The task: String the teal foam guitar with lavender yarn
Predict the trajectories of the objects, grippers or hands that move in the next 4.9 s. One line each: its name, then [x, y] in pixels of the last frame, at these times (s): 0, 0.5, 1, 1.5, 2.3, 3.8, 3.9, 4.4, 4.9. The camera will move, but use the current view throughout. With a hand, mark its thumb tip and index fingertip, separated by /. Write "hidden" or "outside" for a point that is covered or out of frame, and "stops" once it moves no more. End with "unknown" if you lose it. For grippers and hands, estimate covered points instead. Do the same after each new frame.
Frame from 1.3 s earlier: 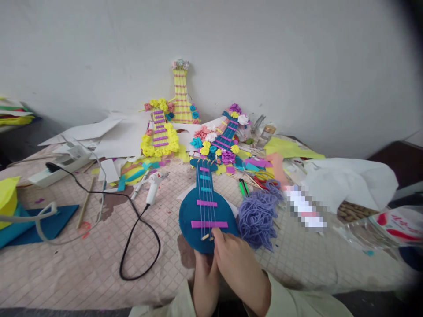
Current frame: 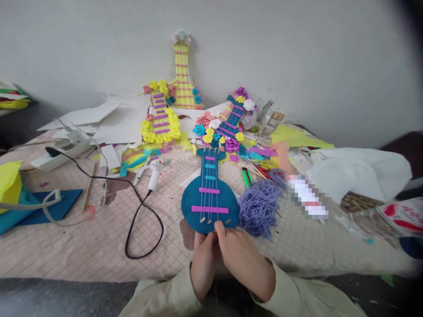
teal foam guitar without flowers: [210, 197] [210, 197] [210, 197] [210, 197] [205, 193] [208, 184] stops
lavender yarn bundle: [259, 207] [259, 207] [259, 207] [259, 207] [259, 207] [259, 207] [259, 207] [250, 203] [253, 205]
thin pale string: [217, 207] [220, 224] [222, 222] [221, 215] [207, 204] [220, 205] [222, 204] [226, 204] [222, 204]
left hand: [216, 227]/[211, 217] [219, 223]/[212, 216] [219, 223]/[211, 213] [218, 223]/[207, 211] [201, 222]/[196, 211] [210, 203]/[210, 207] stops
right hand: [226, 235]/[216, 234] [230, 234]/[227, 233] [232, 216]/[229, 219] [228, 206]/[228, 211] [209, 203]/[214, 200] [229, 206]/[224, 201] [235, 210]/[231, 202] [260, 204]/[261, 207] [294, 200]/[287, 181]

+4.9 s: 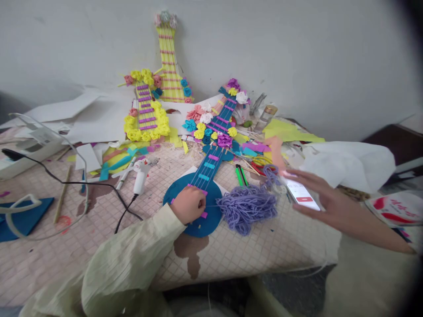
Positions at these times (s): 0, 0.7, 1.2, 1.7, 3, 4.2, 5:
lavender yarn bundle: [247, 206] [246, 208] [250, 208] [254, 222] [245, 207] [237, 195] [247, 192]
right hand: [290, 200]/[282, 179] [246, 192]/[248, 195] [258, 185]/[250, 178] [237, 204]/[236, 204] [252, 192]/[244, 193] [239, 190]/[231, 183] [240, 195]/[246, 201]

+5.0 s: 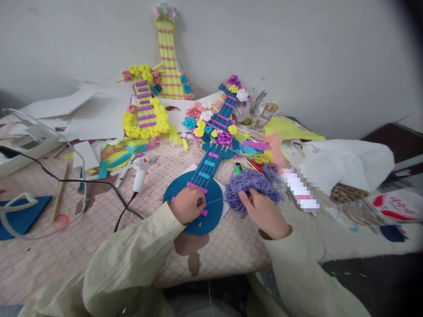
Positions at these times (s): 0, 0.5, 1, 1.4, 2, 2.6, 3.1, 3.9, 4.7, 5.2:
lavender yarn bundle: [247, 190] [243, 176] [241, 179] [243, 179] [243, 190] [246, 191] [241, 189] [250, 195] stops
right hand: [240, 193]/[246, 200] [254, 176]/[250, 171] [247, 185]/[243, 167] [233, 193]/[231, 188] [250, 188]/[244, 185] [233, 201]/[227, 195] [243, 186]/[246, 185] [226, 189]/[215, 188] [281, 174]/[275, 168] [320, 158]/[313, 170]

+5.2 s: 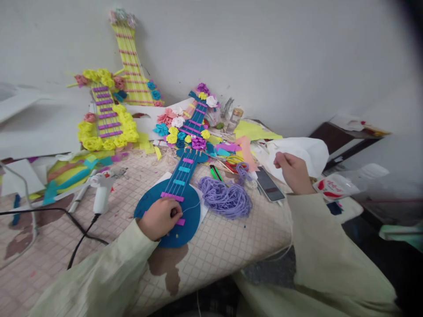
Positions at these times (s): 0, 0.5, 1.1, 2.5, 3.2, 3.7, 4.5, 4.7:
lavender yarn bundle: [225, 197] [224, 202] [222, 198] [210, 171] [210, 174] [210, 169] [211, 176] [211, 177]
thin pale string: [192, 208] [192, 207] [195, 205] [189, 199] [192, 201] stops
right hand: [276, 156]/[273, 166] [208, 196]/[202, 194] [223, 186]/[224, 187] [204, 177]/[201, 171] [212, 180]/[209, 176] [217, 173]/[214, 170] [207, 188]/[208, 181] [208, 186]/[213, 182]

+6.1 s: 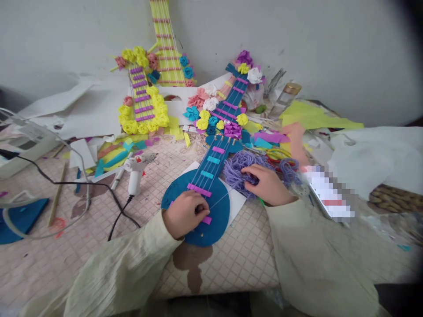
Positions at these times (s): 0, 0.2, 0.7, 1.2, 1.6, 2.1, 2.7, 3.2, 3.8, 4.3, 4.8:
thin pale string: [221, 199] [221, 202] [215, 205] [215, 207] [215, 207] [215, 208] [213, 214] [191, 226] [190, 228] [202, 225] [202, 226]
left hand: [208, 211]/[208, 214] [212, 211]/[211, 213] [199, 205]/[207, 202] [193, 259]/[203, 235] [202, 251]/[205, 227] [197, 251]/[202, 230] [190, 252]/[197, 235] [189, 253]/[197, 235] [191, 253]/[197, 234] [193, 255]/[201, 234] [194, 253]/[199, 231]
right hand: [246, 180]/[239, 173] [246, 180]/[240, 173] [243, 181]/[238, 173] [242, 182]/[238, 174] [242, 182]/[238, 174] [241, 182]/[238, 175] [231, 192]/[227, 186] [191, 223]/[192, 226] [192, 228]/[192, 232] [209, 222]/[209, 221] [209, 222]/[209, 222]

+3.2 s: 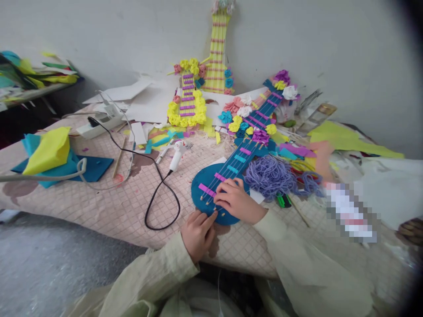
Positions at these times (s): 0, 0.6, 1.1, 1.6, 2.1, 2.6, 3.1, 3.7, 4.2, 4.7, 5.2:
lavender yarn bundle: [270, 176] [270, 176] [270, 176] [270, 176] [270, 176] [270, 176] [270, 176] [277, 171] [276, 170] [274, 169] [271, 169]
thin pale string: [215, 203] [214, 205] [225, 205] [224, 206] [226, 204] [227, 201] [237, 199] [240, 192] [240, 189] [238, 193] hidden
left hand: [211, 224]/[219, 213] [212, 224]/[219, 212] [214, 226]/[223, 212] [215, 225]/[222, 209] [213, 224]/[219, 212] [213, 226]/[221, 211] [216, 226]/[226, 216] [255, 184]/[263, 181] [253, 176]/[254, 176] [253, 185]/[248, 185] [247, 188]/[247, 189]
right hand: [216, 201]/[216, 205] [216, 205]/[216, 208] [231, 204]/[230, 204] [231, 203]/[230, 205] [234, 199]/[234, 202] [235, 195]/[234, 195] [255, 190]/[249, 189] [261, 184]/[260, 178] [265, 183]/[263, 179] [256, 185]/[252, 176] [257, 183]/[253, 176]

